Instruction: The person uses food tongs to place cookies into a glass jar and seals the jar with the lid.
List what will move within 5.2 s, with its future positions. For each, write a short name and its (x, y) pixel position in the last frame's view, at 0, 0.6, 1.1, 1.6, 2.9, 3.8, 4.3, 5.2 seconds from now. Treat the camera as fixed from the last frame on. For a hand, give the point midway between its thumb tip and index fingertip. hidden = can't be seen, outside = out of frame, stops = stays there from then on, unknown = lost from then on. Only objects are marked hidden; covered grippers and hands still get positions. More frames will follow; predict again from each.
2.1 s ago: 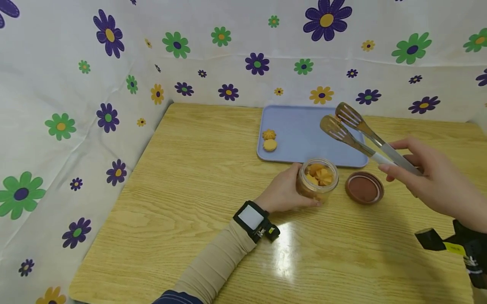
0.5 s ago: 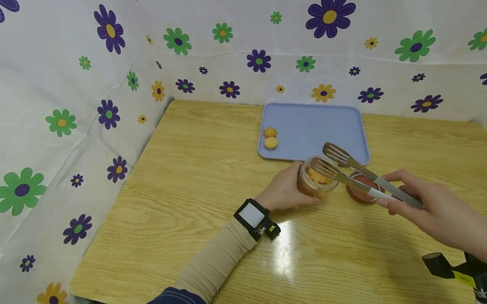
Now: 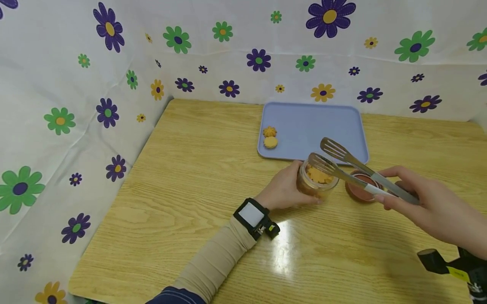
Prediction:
metal food tongs: (359, 175) (328, 132) (308, 128) (296, 132) (304, 129) (361, 146) (362, 176) (351, 143)
swirled flower-shaped cookie: (269, 132) (269, 132) (269, 132) (269, 132) (282, 123) (316, 131) (319, 165) (319, 172)
right hand: (358, 184) (327, 144) (307, 139) (293, 140) (302, 139) (364, 157) (364, 182) (348, 152)

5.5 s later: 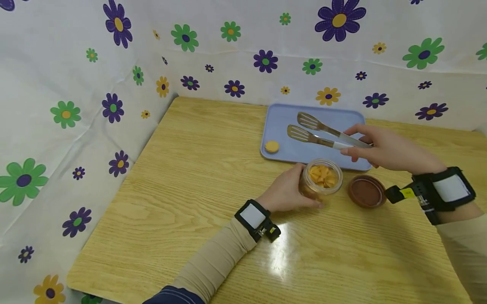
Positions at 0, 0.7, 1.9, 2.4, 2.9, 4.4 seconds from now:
metal food tongs: (331, 138) (306, 131) (297, 143) (316, 126) (370, 145) (376, 178)
round cookie: (272, 147) (272, 147) (270, 145) (282, 124) (321, 140) (326, 177)
right hand: (328, 146) (303, 136) (295, 146) (315, 131) (373, 151) (378, 183)

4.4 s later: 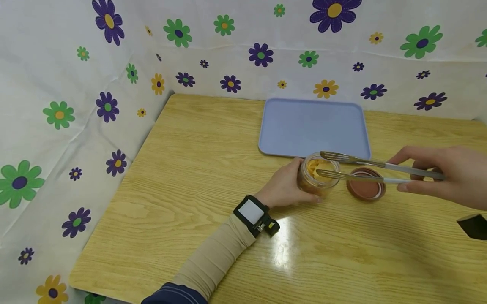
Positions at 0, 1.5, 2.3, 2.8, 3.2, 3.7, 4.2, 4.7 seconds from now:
metal food tongs: (373, 171) (321, 123) (321, 130) (327, 133) stops
brown jar lid: (366, 185) (366, 185) (366, 185) (366, 185) (366, 185) (366, 185) (367, 181) (388, 122)
left hand: (303, 178) (303, 179) (303, 179) (290, 138) (294, 94) (316, 161) (312, 172) (312, 172)
right hand: (375, 176) (315, 129) (315, 136) (325, 119) (328, 89) (342, 174) (337, 171) (358, 131)

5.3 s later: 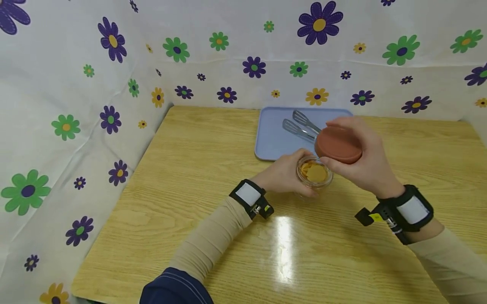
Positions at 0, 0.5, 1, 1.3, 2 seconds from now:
brown jar lid: (339, 144) (315, 167) stops
right hand: (314, 142) (293, 166) (289, 167) (300, 169) (302, 167)

